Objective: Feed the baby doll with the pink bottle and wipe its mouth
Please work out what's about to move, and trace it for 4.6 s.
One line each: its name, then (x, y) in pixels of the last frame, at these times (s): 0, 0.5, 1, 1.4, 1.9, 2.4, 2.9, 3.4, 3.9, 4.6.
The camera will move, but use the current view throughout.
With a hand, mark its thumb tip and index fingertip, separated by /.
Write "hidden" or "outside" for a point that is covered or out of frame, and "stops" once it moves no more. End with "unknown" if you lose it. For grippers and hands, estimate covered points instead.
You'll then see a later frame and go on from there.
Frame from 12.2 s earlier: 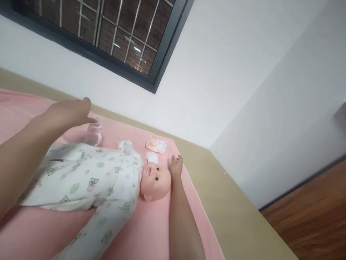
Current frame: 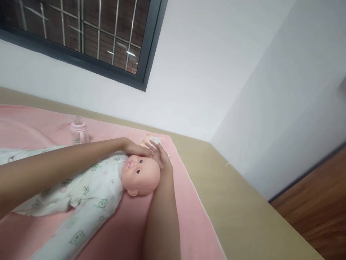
folded white tissue: (144, 153) (144, 154) (147, 148) (132, 140) (111, 156) (116, 168) (117, 168) (118, 166) (121, 164) (120, 159)
right hand: (157, 143)/(149, 143) (151, 150)/(149, 153) (154, 146)/(151, 148) (143, 140)/(138, 143) (135, 142)/(126, 140) (151, 142)/(146, 142) (146, 152)/(145, 152) (148, 152)/(148, 153) stops

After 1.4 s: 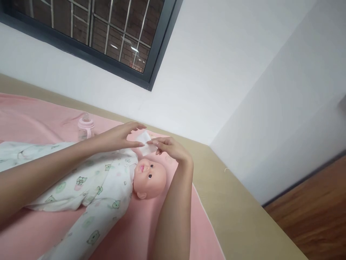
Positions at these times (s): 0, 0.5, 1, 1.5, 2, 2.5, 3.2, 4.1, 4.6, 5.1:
folded white tissue: (145, 142) (125, 158) (129, 170) (130, 170) (130, 167) (133, 165) (133, 161) (137, 166) (136, 165) (131, 167)
left hand: (143, 144)/(145, 130) (136, 158)/(135, 155) (137, 167)/(136, 168) (138, 169)/(137, 169) (136, 163)/(137, 165) (135, 162)/(140, 166) (138, 156)/(141, 160) (140, 169)/(145, 170) (140, 167)/(144, 168) (137, 169)/(140, 171)
right hand: (153, 142)/(147, 144) (150, 145)/(140, 142) (158, 143)/(153, 143) (151, 153)/(150, 153) (153, 153)/(152, 153) stops

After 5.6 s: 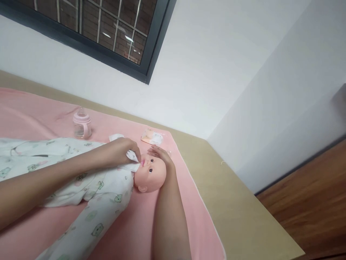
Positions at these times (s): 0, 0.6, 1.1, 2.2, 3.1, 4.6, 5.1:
folded white tissue: (131, 160) (134, 158) (135, 157) (139, 151) (138, 158) (136, 155) (134, 158)
left hand: (137, 162)/(140, 163) (139, 159)/(141, 160) (140, 157)/(143, 158) (144, 149)/(142, 147) (146, 161)/(147, 160) (143, 157)/(143, 159) (139, 162)/(140, 165)

